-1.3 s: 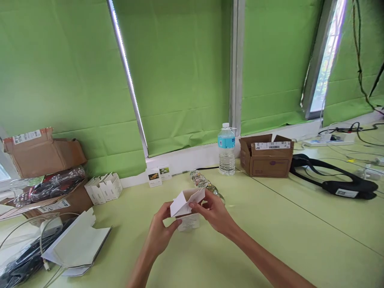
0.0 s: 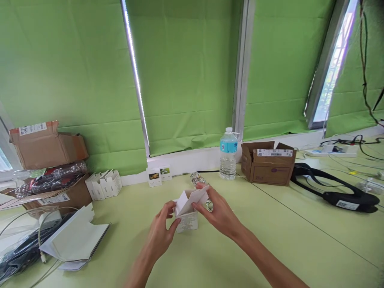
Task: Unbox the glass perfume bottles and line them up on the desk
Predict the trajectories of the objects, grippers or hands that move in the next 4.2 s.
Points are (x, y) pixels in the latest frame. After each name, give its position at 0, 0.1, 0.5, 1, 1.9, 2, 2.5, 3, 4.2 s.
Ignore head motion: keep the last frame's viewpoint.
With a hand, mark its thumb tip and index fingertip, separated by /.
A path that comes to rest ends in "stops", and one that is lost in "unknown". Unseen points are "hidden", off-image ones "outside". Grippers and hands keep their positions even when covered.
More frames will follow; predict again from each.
small white perfume box: (187, 214) (187, 214) (186, 214) (185, 213) (183, 214) (183, 213) (165, 204) (161, 203) (161, 203)
round clear glass perfume bottle: (209, 205) (209, 205) (209, 205) (209, 205) (209, 205) (209, 205) (209, 205) (222, 208) (197, 223)
small silver bottle cap: hidden hidden hidden hidden hidden hidden (215, 214) (214, 215) (214, 234)
left hand: (179, 219)/(178, 207) (179, 219)/(178, 206) (178, 218)/(177, 204) (178, 218)/(177, 200) (178, 218)/(173, 199) (179, 221)/(170, 200) (166, 216)/(162, 208) unknown
right hand: (197, 205)/(197, 189) (198, 203)/(198, 186) (200, 202)/(197, 200) (198, 202)/(194, 201) (192, 214)/(188, 215) (193, 210)/(189, 203) (226, 200)/(222, 194) (221, 208)/(218, 201) (224, 230)/(221, 224)

